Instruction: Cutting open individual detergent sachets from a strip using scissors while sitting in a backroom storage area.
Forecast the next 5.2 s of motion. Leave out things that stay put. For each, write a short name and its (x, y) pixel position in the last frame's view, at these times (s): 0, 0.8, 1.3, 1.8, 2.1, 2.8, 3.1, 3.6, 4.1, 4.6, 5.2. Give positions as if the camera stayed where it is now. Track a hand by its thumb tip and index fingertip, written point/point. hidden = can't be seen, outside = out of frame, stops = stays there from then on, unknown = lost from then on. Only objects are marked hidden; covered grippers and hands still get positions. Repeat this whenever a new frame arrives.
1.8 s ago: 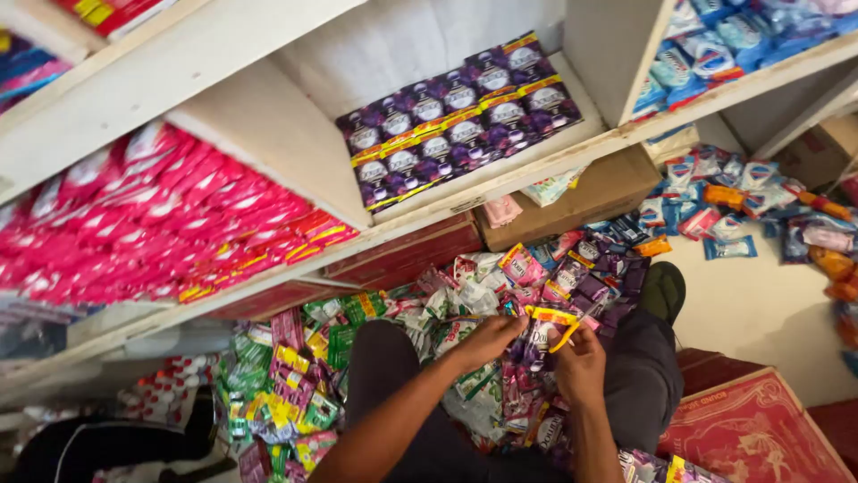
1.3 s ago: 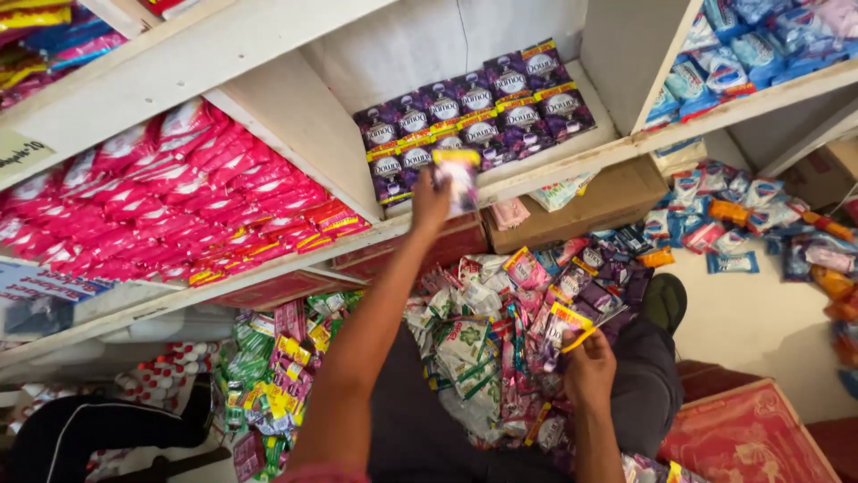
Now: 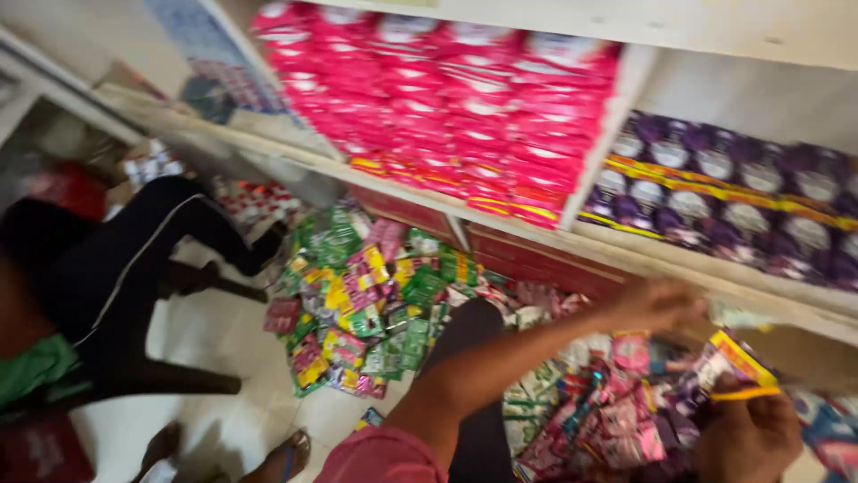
yellow-handled scissors: (751, 392) (691, 395) (696, 438) (706, 368) (703, 389) (725, 420) outside outside outside outside outside
purple Downy sachet: (715, 376) (643, 322) (664, 187) (661, 196) (666, 195) (674, 200) (679, 230) stops
left hand: (696, 307)/(697, 303) (618, 324)/(623, 308) (650, 203)/(640, 167) (650, 234)/(662, 203) (660, 235)/(678, 207) (654, 233)/(677, 209) (640, 422)/(648, 406) outside (605, 482)/outside outside (636, 480)/outside
right hand: (731, 387)/(741, 390) (674, 390)/(692, 375) (680, 426)/(696, 412) (680, 363)/(716, 345) (674, 385)/(706, 372) (696, 413)/(729, 401) (774, 481)/(814, 467) outside outside outside outside

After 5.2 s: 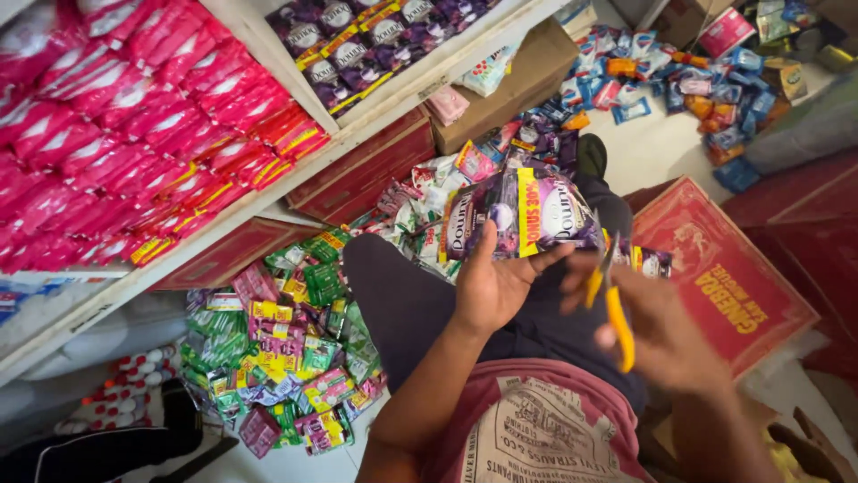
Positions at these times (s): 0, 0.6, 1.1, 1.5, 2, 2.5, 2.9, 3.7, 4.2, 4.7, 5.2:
yellow-handled scissors: (610, 295) (559, 345) (561, 333) (562, 332) (563, 334) (559, 335) (558, 334) (559, 333) (563, 329) (565, 326) (566, 322)
strip of purple Downy sachets: (550, 217) (596, 206) (616, 209) (614, 213) (612, 216) (606, 218) (606, 216) (606, 219) (611, 225) stops
left hand: (486, 219)/(537, 197) (503, 239)/(570, 210) (523, 241)/(592, 227) (521, 244)/(591, 237) (515, 247)/(587, 241) (512, 248)/(587, 244) (511, 247)/(591, 245) (514, 249)/(587, 237) (520, 255)/(588, 245) (526, 263)/(588, 266) (528, 262)/(588, 252)
right hand: (597, 337)/(578, 267) (555, 376)/(537, 328) (554, 367)/(540, 317) (554, 365)/(540, 319) (555, 363)/(540, 323) (553, 364)/(539, 322) (555, 361)/(538, 322) (552, 365)/(541, 327) (555, 359)/(544, 321) stops

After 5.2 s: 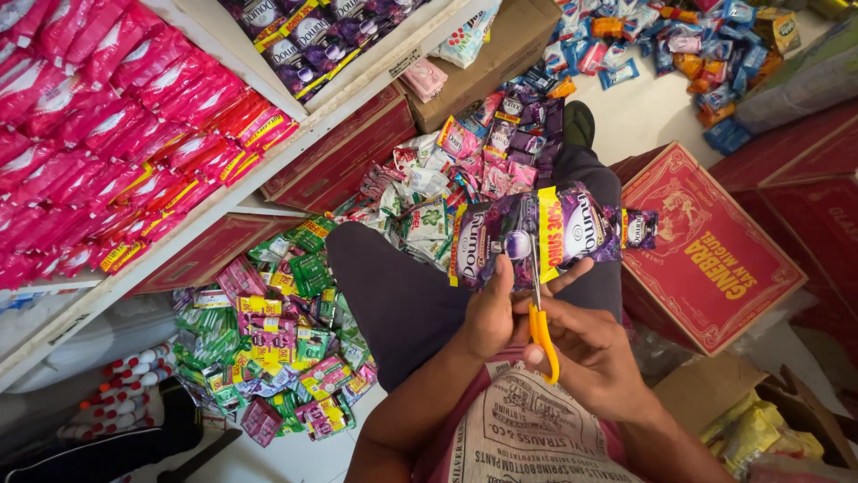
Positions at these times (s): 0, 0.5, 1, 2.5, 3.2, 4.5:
yellow-handled scissors: (539, 315) (543, 311) (544, 311) (550, 307) (551, 300) (639, 225)
strip of purple Downy sachets: (570, 228) (577, 233) (577, 237) stops
purple Downy sachet: hidden hidden hidden (499, 256) (499, 256) (473, 235)
left hand: (497, 256)/(559, 239) (502, 261)/(571, 250) (505, 267)/(561, 242) (511, 272)/(576, 264) (515, 273)/(573, 270) (488, 249)/(544, 238)
right hand: (530, 350)/(518, 309) (536, 346)/(527, 303) (535, 345)/(527, 303) (540, 338)/(533, 309) (545, 330)/(539, 300) (611, 236)/(627, 196)

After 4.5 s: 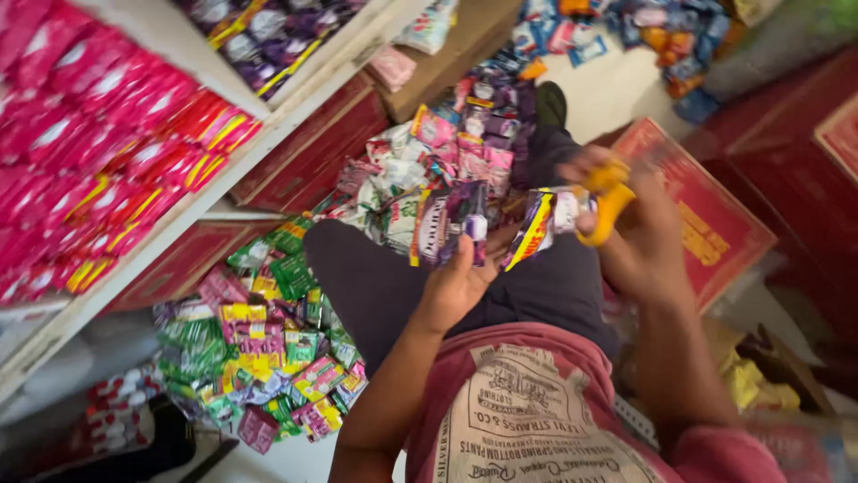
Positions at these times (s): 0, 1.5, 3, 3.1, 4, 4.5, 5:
yellow-handled scissors: (610, 199) (594, 236) (653, 288) (613, 297) (534, 326) stops
strip of purple Downy sachets: (556, 219) (523, 209) (542, 208) (539, 205) (539, 224) stops
left hand: (465, 236)/(521, 220) (459, 210)/(487, 191) (482, 202)/(513, 182) (481, 206)/(513, 185) (476, 225)/(519, 198) (468, 224)/(525, 201) (467, 228)/(538, 224)
right hand: (584, 213)/(597, 171) (580, 240)/(580, 232) (650, 292)/(643, 282) (602, 308)/(594, 292) (523, 360)/(507, 320) (522, 354)/(507, 316) (521, 353)/(507, 318)

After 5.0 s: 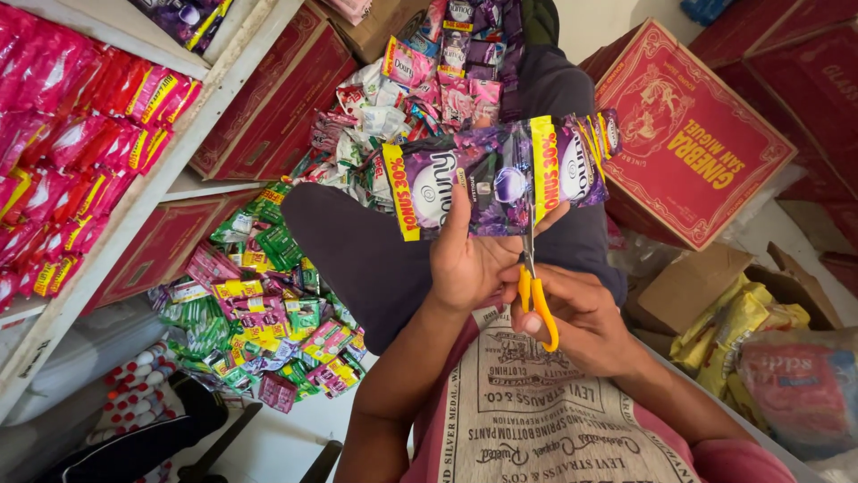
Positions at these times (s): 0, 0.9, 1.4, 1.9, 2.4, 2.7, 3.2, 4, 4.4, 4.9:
yellow-handled scissors: (531, 282) (529, 281) (533, 280) (535, 278) (536, 273) (534, 270) (539, 270) (537, 266) (538, 263) (664, 218)
strip of purple Downy sachets: (526, 172) (521, 174) (523, 181) (526, 193) (531, 197) (532, 197) (534, 204) (538, 203) (547, 202) (566, 187)
left hand: (451, 187)/(533, 174) (449, 187)/(521, 167) (449, 198)/(509, 159) (451, 209)/(502, 175) (460, 215)/(489, 165) (461, 213)/(490, 163) (463, 218)/(488, 178) (460, 223)/(493, 182) (460, 229)/(488, 182) (462, 222)/(481, 191)
right hand: (523, 318)/(505, 281) (520, 316)/(503, 283) (528, 316)/(510, 283) (527, 311)/(512, 277) (528, 306)/(513, 271) (526, 305)/(513, 272) (532, 304)/(519, 271) (531, 301)/(518, 272) (533, 298)/(518, 266) (621, 261)/(613, 200)

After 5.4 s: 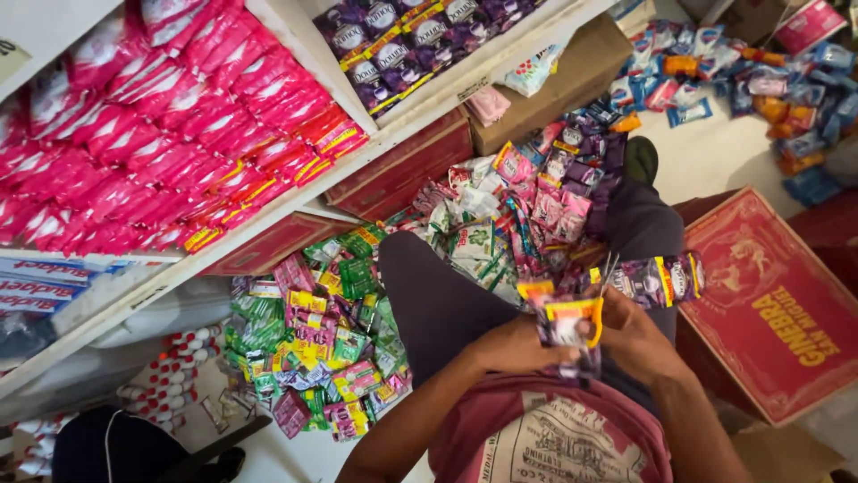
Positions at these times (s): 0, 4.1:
yellow-handled scissors: (598, 306) (648, 302)
strip of purple Downy sachets: (650, 282) (680, 282)
purple Downy sachet: (566, 333) (613, 292)
left hand: (575, 350)/(584, 326) (596, 269)/(591, 267)
right hand: (583, 327)/(580, 297) (629, 313)/(644, 287)

